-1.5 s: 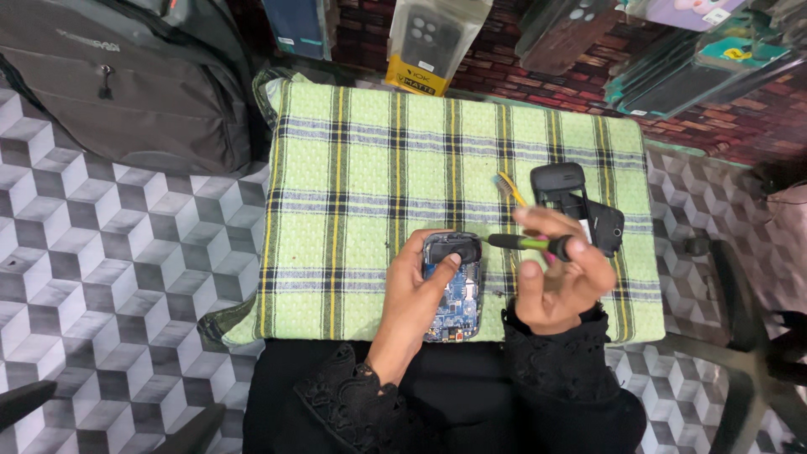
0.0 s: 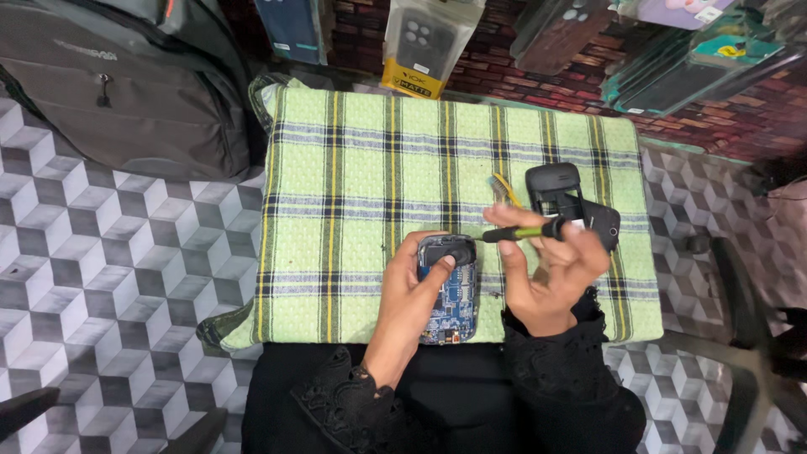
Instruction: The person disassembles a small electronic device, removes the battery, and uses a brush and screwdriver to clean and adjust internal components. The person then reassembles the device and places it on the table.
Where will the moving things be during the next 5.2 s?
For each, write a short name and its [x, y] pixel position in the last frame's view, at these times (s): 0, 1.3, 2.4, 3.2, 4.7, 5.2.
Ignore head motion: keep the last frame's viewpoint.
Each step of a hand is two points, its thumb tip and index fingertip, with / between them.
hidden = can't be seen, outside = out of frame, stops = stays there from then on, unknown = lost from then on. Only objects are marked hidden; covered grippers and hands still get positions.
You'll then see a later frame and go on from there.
green and black screwdriver: [523, 232] [526, 234] [454, 223] [518, 205] [539, 214] [539, 214]
left hand: [452, 258]/[451, 239] [454, 263]/[454, 242] [450, 266]/[440, 238] [462, 256]/[469, 239] [454, 251]/[457, 252] [456, 254]/[460, 255]
right hand: [500, 244]/[557, 234] [499, 250]/[567, 228] [438, 224]/[488, 226] [514, 200]/[582, 188] [532, 209]/[603, 192] [531, 208]/[601, 192]

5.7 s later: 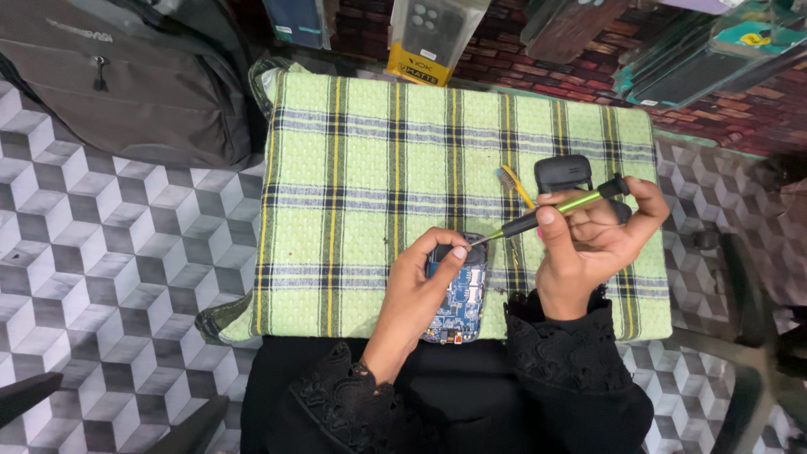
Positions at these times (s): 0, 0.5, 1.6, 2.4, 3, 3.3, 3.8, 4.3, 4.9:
green and black screwdriver: [554, 211] [552, 212] [550, 219] [530, 220] [517, 228] [505, 233] [509, 235] [506, 236] [494, 240]
left hand: [464, 252]/[467, 253] [466, 254]/[469, 253] [458, 243]/[467, 245] [459, 255]/[460, 234] stops
right hand: [546, 205]/[623, 190] [547, 208]/[620, 189] [520, 229]/[621, 198] [500, 228]/[586, 206] [488, 232]/[566, 215] [479, 243]/[554, 226] [487, 237]/[562, 229] [483, 239]/[558, 228] [481, 253]/[541, 240]

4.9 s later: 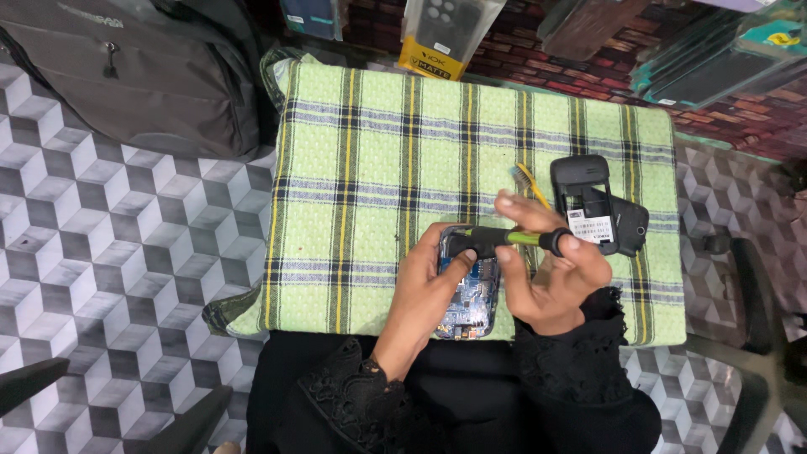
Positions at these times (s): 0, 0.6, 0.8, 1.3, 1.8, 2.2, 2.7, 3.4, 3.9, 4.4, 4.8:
right hand: [495, 250]/[560, 239] [497, 254]/[550, 236] [484, 257]/[562, 230] [480, 244]/[548, 231] [494, 249]/[549, 239] [479, 244]/[546, 237] [488, 245]/[546, 230] [491, 247]/[550, 230] [482, 237]/[564, 218] [497, 238]/[559, 216] [487, 235]/[553, 210]

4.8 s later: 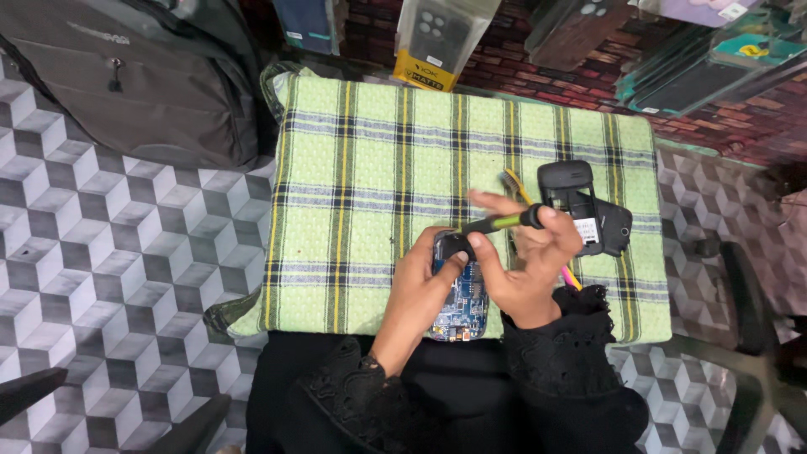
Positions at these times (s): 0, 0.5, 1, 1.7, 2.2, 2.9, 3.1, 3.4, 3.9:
green and black screwdriver: [497, 223] [554, 216] [631, 233] [595, 217] [585, 218] [578, 212] stops
left hand: [464, 254]/[458, 235] [471, 257]/[468, 237] [460, 269]/[468, 233] [455, 292]/[458, 212] [455, 294]/[463, 215] [454, 295]/[464, 219] [461, 294]/[467, 217] [455, 302]/[465, 219] [455, 302]/[471, 224]
right hand: [478, 234]/[537, 208] [521, 216]/[616, 217] [651, 220]/[702, 192] [604, 208]/[637, 175] [592, 207]/[622, 170] [585, 205]/[609, 169] [582, 206]/[605, 169] [578, 206]/[604, 164] [577, 205]/[600, 170]

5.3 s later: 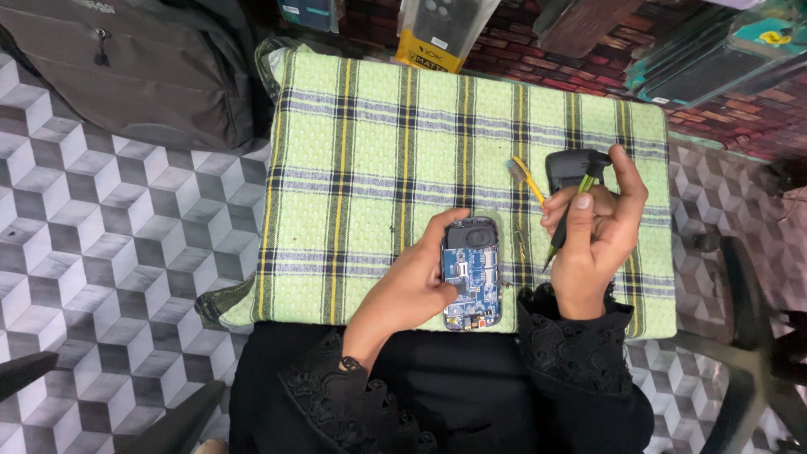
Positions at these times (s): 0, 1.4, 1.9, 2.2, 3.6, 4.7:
right hand: [585, 191]/[614, 156] [590, 190]/[628, 160] stops

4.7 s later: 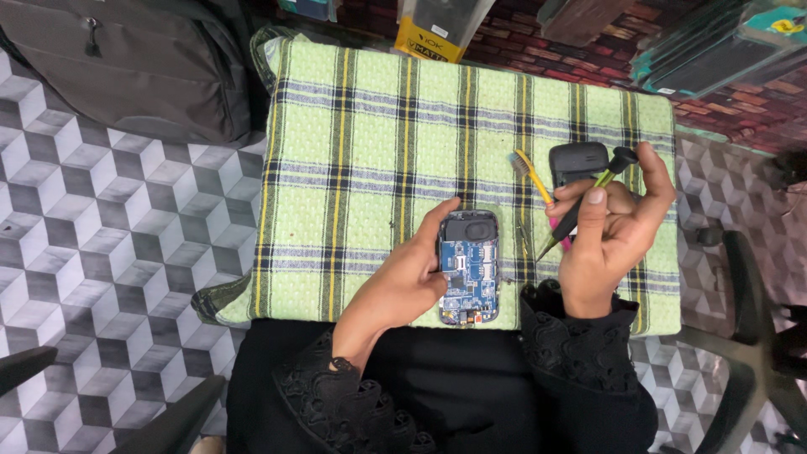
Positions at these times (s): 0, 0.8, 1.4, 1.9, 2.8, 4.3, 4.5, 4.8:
green and black screwdriver: [588, 199] [587, 201] [587, 201] [586, 202] [584, 201] [713, 245] [680, 225] [633, 226]
black phone housing frame with white label: [581, 173] [581, 173] [581, 173] [581, 173] [581, 173] [581, 173] [581, 173] [590, 195]
left hand: [442, 281]/[458, 196] [441, 276]/[459, 195] [453, 298]/[463, 196] [444, 303]/[456, 196] [437, 279]/[461, 198] [457, 267]/[447, 197] [450, 273]/[449, 194] [444, 269]/[453, 196]
right hand: [599, 186]/[638, 158] [596, 187]/[637, 159] [597, 187]/[635, 159] [595, 187]/[636, 160] [595, 187]/[634, 160] [728, 223]/[759, 214] [645, 205]/[673, 195] [599, 210]/[617, 204]

